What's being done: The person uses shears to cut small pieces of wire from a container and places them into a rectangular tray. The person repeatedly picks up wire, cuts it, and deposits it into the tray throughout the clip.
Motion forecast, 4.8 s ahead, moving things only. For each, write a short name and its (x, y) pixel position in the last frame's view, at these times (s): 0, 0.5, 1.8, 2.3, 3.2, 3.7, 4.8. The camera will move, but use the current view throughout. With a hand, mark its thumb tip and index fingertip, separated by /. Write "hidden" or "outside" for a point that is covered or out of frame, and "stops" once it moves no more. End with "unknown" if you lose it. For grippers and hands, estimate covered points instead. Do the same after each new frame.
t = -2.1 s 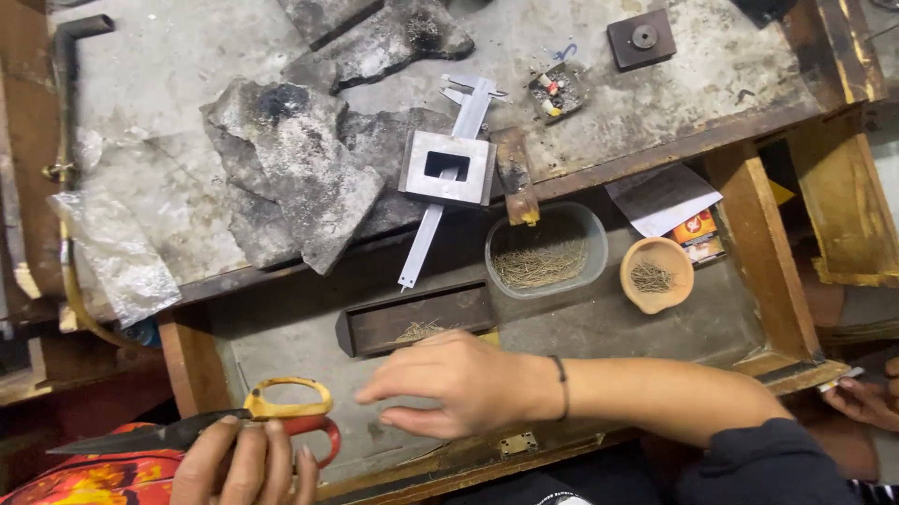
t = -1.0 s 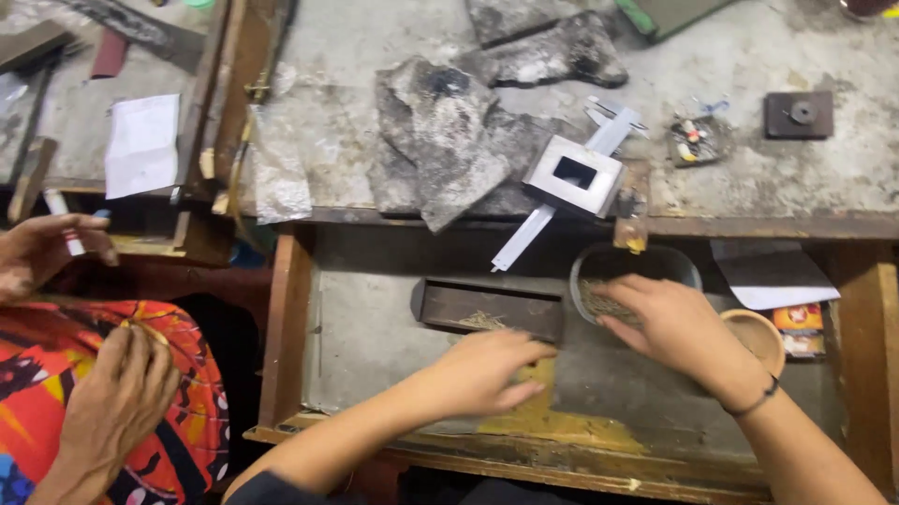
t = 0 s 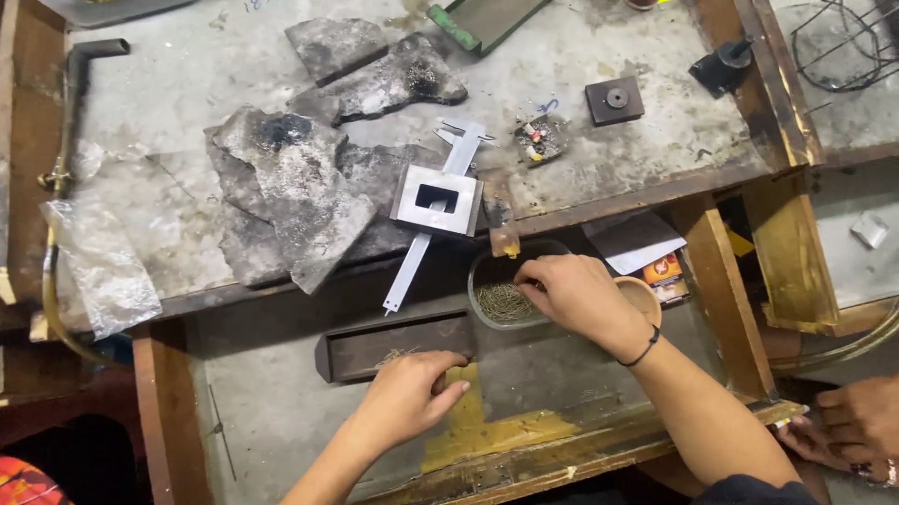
shears with red and yellow handles: (270, 360) (270, 360) (270, 360) (270, 360) (441, 406) (557, 300) (585, 258)
left hand: (463, 386)/(466, 366) (465, 391)/(465, 366) (477, 402)/(474, 374) (381, 359)/(367, 350) (438, 410)/(443, 401) (495, 333)/(499, 330) (506, 295)/(515, 293)
right hand: (522, 288)/(523, 286) (506, 291)/(507, 291) (511, 292)/(508, 272) (506, 298)/(508, 277) (462, 423)/(440, 420) (523, 326)/(544, 307) (558, 269)/(568, 265)

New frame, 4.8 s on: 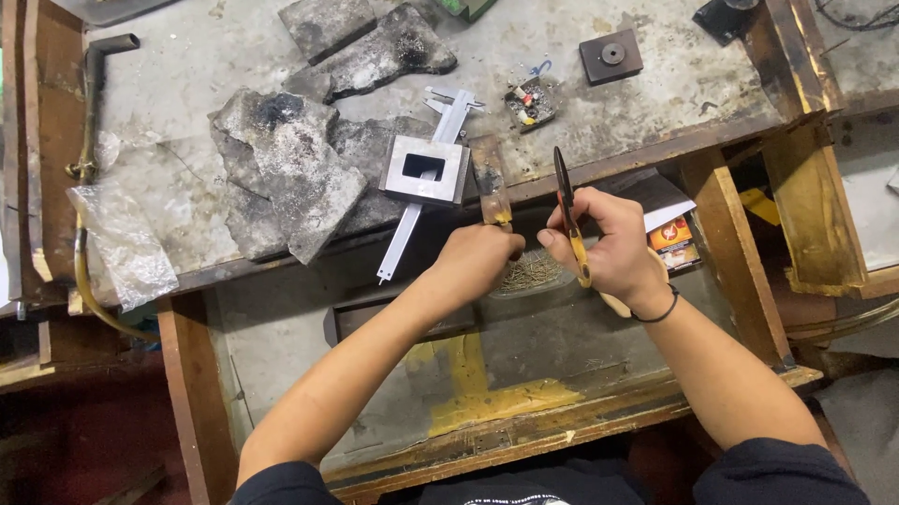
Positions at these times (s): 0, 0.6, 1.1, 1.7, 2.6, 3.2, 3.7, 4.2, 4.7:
shears with red and yellow handles: (569, 217) (572, 213) (576, 208) (577, 209) (566, 206) (541, 226) (545, 203) (554, 241) (544, 253)
small thin piece of wire: hidden hidden hidden hidden hidden (527, 238) (516, 229) (505, 234) (506, 237)
left hand: (502, 263)/(511, 261) (505, 258)/(511, 263) (507, 262)/(516, 260) (511, 263)/(517, 256) (526, 259)/(530, 253) (523, 241)/(525, 233) (514, 227)/(515, 212) (499, 225)/(510, 217) (500, 230)/(513, 220)
right hand: (542, 230)/(553, 225) (545, 225)/(556, 222) (549, 222)/(559, 218) (551, 221)/(562, 218) (550, 227)/(573, 217) (535, 245)/(550, 230) (516, 242)/(527, 229) (512, 240)/(533, 231) (505, 251)/(524, 243)

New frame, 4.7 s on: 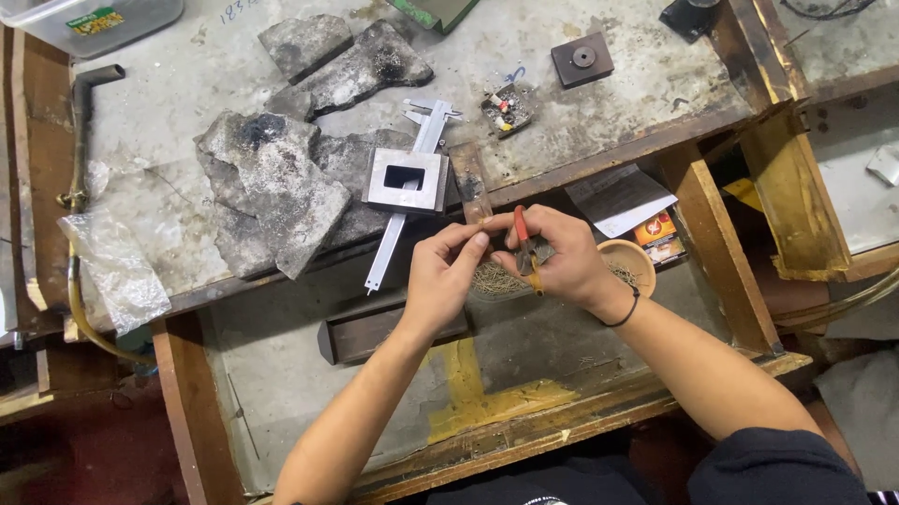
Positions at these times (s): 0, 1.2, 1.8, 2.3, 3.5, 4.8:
shears with red and yellow handles: (528, 255) (514, 279) (511, 288) (510, 297) (548, 231) (421, 313)
small thin piece of wire: (490, 241) (494, 244) (494, 243) (497, 249) (497, 263) (379, 345)
left hand: (485, 235)/(497, 225) (490, 245)/(492, 233) (493, 245)/(493, 230) (499, 252)/(496, 238) (493, 272)/(491, 269) (375, 341)/(378, 335)
right hand: (489, 256)/(507, 247) (483, 252)/(500, 253) (487, 253)/(503, 258) (488, 257)/(506, 262) (503, 259)/(521, 250) (382, 351)/(404, 335)

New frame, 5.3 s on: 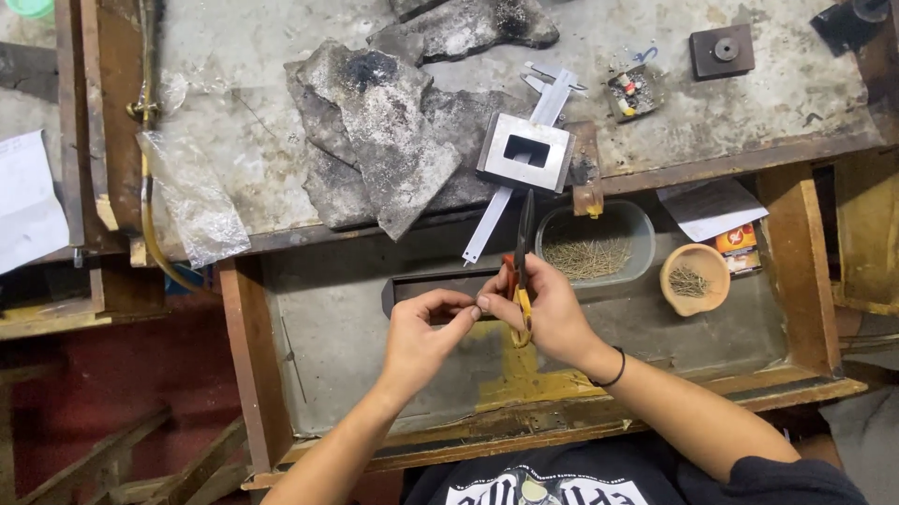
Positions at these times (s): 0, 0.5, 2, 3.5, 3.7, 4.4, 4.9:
shears with red and yellow handles: (521, 269) (522, 256) (584, 267) (545, 318) (544, 313) stops
small thin piece of wire: (478, 306) (470, 293) (466, 269) stops
left hand: (479, 311)/(477, 302) (467, 299)/(464, 297) (466, 277)/(457, 284) stops
right hand: (477, 305)/(498, 288) (476, 283)/(498, 270) (539, 289)/(555, 280) (541, 346)/(560, 333) (538, 338)/(558, 329) (534, 336)/(570, 324) (533, 335)/(569, 325)

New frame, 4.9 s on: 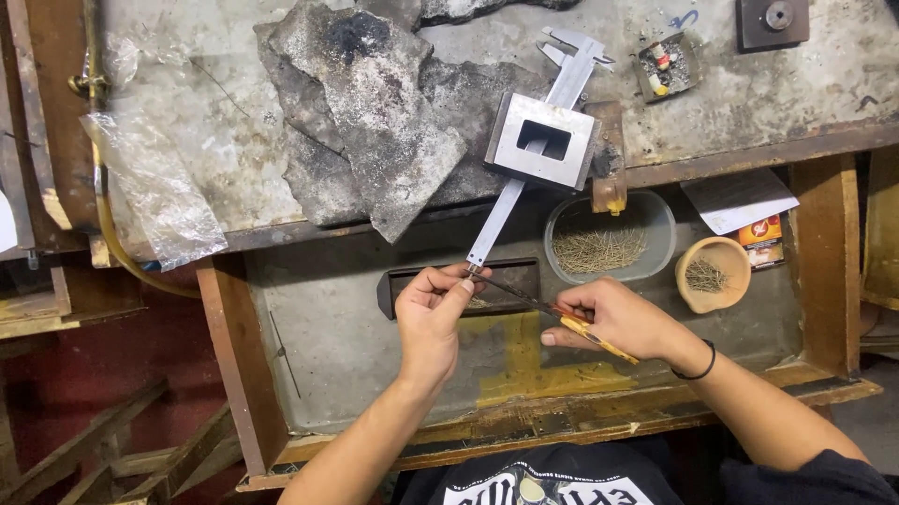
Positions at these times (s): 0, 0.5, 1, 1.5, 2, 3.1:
shears with red and yellow handles: (553, 311) (552, 310) (554, 310) (552, 311) (550, 313) (537, 334)
small thin piece of wire: (471, 274) (471, 273) (470, 273) (469, 273) (469, 275) (460, 314)
left hand: (471, 281)/(464, 288) (471, 282)/(463, 286) (469, 281)/(461, 288) (471, 282)/(461, 288) (470, 285)/(460, 291) (458, 326)/(456, 330)
right hand: (545, 341)/(585, 331) (544, 339)/(580, 330) (544, 335)/(576, 329) (540, 337)/(575, 327) (537, 340)/(578, 330) (530, 355)/(566, 362)

